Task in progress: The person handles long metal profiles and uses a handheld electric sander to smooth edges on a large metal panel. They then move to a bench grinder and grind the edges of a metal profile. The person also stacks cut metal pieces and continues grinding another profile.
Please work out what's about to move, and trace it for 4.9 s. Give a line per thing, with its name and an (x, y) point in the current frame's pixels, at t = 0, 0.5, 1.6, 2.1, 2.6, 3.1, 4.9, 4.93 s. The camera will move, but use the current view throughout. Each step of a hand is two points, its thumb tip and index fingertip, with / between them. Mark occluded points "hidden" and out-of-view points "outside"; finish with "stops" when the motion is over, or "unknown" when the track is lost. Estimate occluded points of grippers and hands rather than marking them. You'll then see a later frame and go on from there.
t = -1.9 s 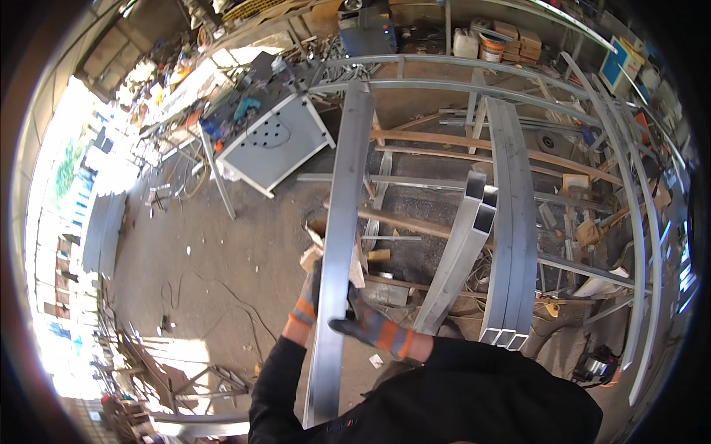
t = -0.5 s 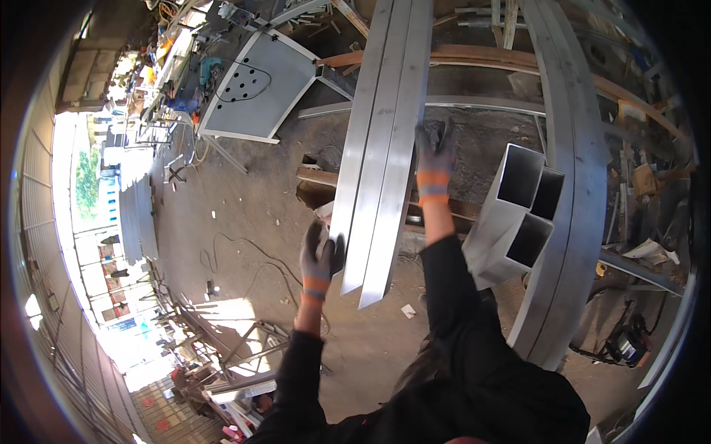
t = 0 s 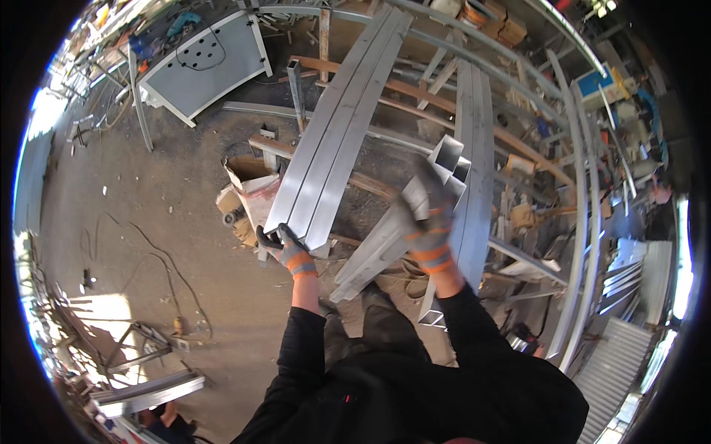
bundle of mitered metal tubes: (339, 122) (347, 96) stops
bundle of mitered metal tubes: (394, 228) (394, 228) (394, 222) (397, 194) (412, 148) (395, 176) (389, 143) (390, 140)
left hand: (279, 226)/(256, 226) (328, 210)/(285, 197) (389, 250)/(370, 211) (396, 223)/(382, 191) (444, 121)/(408, 113) (410, 142)/(393, 132) (385, 247)/(357, 211) (387, 237)/(361, 203)
right hand: (395, 197)/(413, 164) (441, 217)/(461, 190) (388, 249)/(405, 245) (391, 229)/(407, 212) (423, 145)/(434, 144) (412, 139)/(427, 129) (392, 173)/(394, 170) (394, 166)/(397, 163)

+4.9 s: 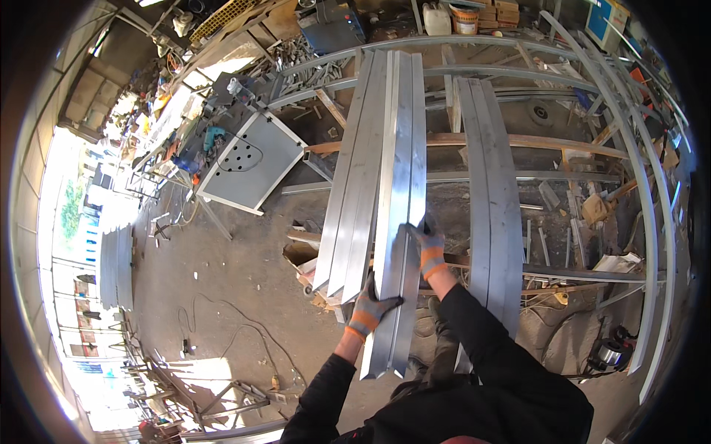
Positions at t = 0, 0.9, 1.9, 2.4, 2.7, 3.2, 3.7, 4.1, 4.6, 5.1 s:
bundle of mitered metal tubes: (400, 202) (400, 167) (407, 164) (407, 164) (407, 164) (407, 164) (407, 164) (407, 164) hidden hidden
bundle of three rectangular metal tubes: (494, 200) (494, 200) (492, 227) (471, 175) (451, 152) (440, 153) (447, 162) (447, 162) hidden hidden
left hand: (402, 300)/(379, 272) (402, 227)/(383, 205) (475, 350)/(473, 333) (461, 289)/(458, 269) (444, 244)/(445, 231) (433, 242)/(417, 223) (509, 366)/(516, 341) (530, 427)/(545, 409) outside/(598, 441) (612, 440)/(616, 435)
right hand: (410, 226)/(417, 220) (402, 155)/(414, 151) (505, 321)/(495, 313) (486, 260)/(482, 247) (472, 217)/(470, 206) (448, 210)/(451, 207) (511, 375)/(528, 360) (520, 442)/(524, 439) outside outside

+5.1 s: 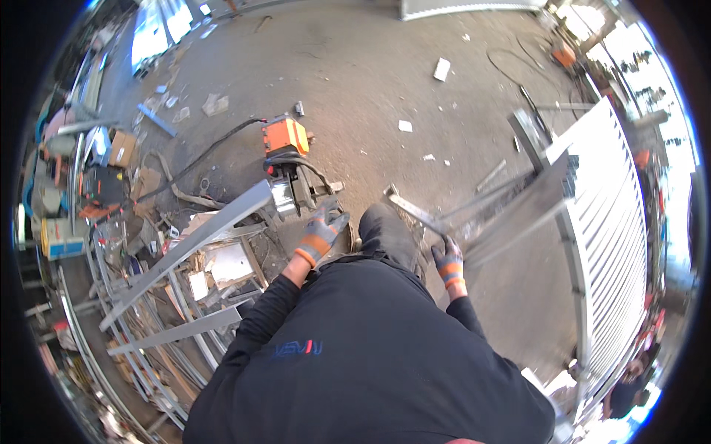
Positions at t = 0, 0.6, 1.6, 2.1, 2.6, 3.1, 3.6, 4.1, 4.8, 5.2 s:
single rectangular metal tube: (157, 120) (157, 120) (157, 120) (157, 120) (158, 118) (166, 109) (143, 91) (91, 108) (146, 74) (207, 48)
left hand: (344, 217)/(336, 200) (323, 55)/(313, 55) (194, 45)/(190, 56) (161, 89)/(161, 97) (172, 119)/(170, 130) (179, 113)/(181, 119) (126, 88)/(130, 86) (126, 65)/(117, 77) (220, 4)/(225, 5) outside
right hand: (433, 245)/(443, 233) (404, 66)/(409, 62) (266, 31)/(266, 32) (172, 52)/(174, 52) (171, 73)/(173, 71) (167, 70)/(168, 70) (128, 85)/(122, 91) (83, 64)/(79, 71) (115, 33)/(107, 41) (138, 38)/(143, 51)

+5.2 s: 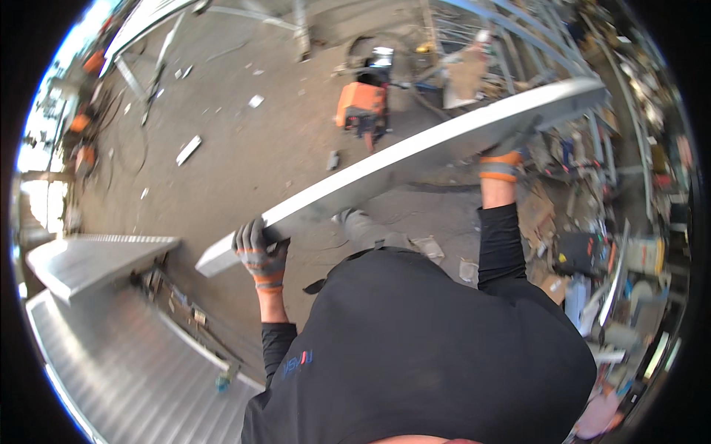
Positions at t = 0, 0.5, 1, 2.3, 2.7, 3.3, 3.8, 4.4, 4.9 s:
single rectangular metal tube: (405, 155) (300, 91) (246, 35) outside outside outside outside outside outside
left hand: (284, 236)/(262, 221) (163, 180)/(140, 161) (134, 90)/(127, 85) outside outside outside outside outside outside
right hand: (536, 118)/(516, 101) (416, 12)/(398, 3) outside outside outside outside outside outside outside

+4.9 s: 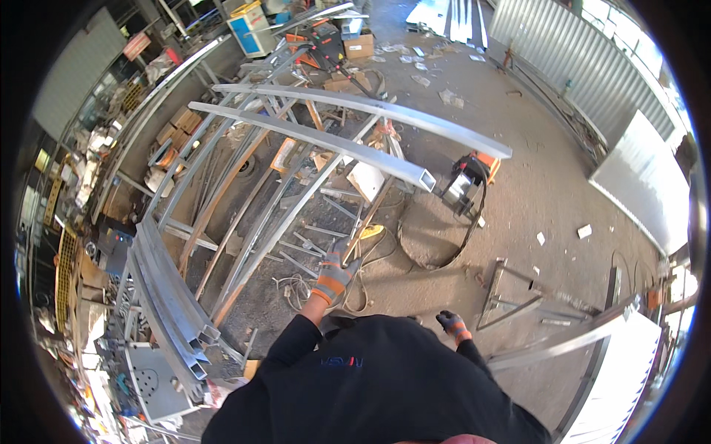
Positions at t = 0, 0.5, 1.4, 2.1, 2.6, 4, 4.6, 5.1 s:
long square metal tube: (375, 108) (375, 108) (326, 93) (299, 89) (269, 163) outside outside outside
left hand: (352, 261)/(342, 242) (373, 206)/(365, 196) (304, 91)/(310, 94) (297, 71)/(281, 65) (321, 183)/(286, 171) outside outside outside
right hand: (435, 315)/(439, 312) (467, 189)/(477, 171) (450, 144)/(449, 119) (504, 193)/(493, 176) (359, 154)/(333, 114) outside outside outside

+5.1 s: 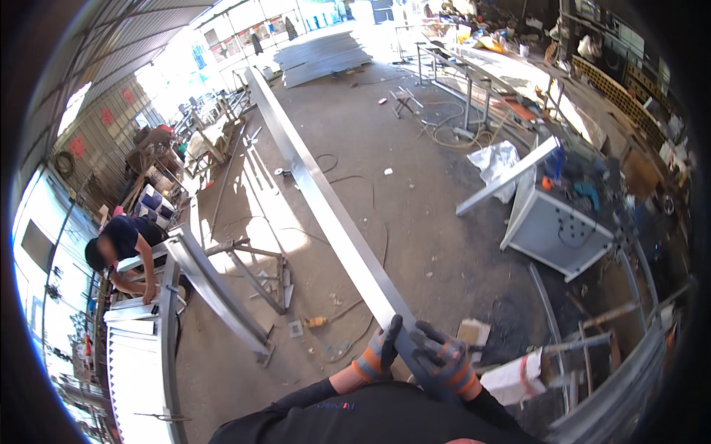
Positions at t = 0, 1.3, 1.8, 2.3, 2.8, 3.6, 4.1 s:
long square metal tube: (372, 283) (332, 76) (317, 61) (308, 55) (298, 47) (304, 35) (317, 32)
left hand: (394, 320)/(403, 319) (339, 76)/(346, 83) (319, 62)/(327, 65) (308, 53)/(311, 56) (302, 43)/(304, 44) (303, 36)/(301, 35) (317, 32)/(315, 31)
right hand: (419, 355)/(413, 339) (343, 73)/(342, 71) (324, 58)/(323, 57) (311, 54)/(314, 56) (309, 46)/(307, 45) (310, 44)/(312, 43) (322, 53)/(326, 55)

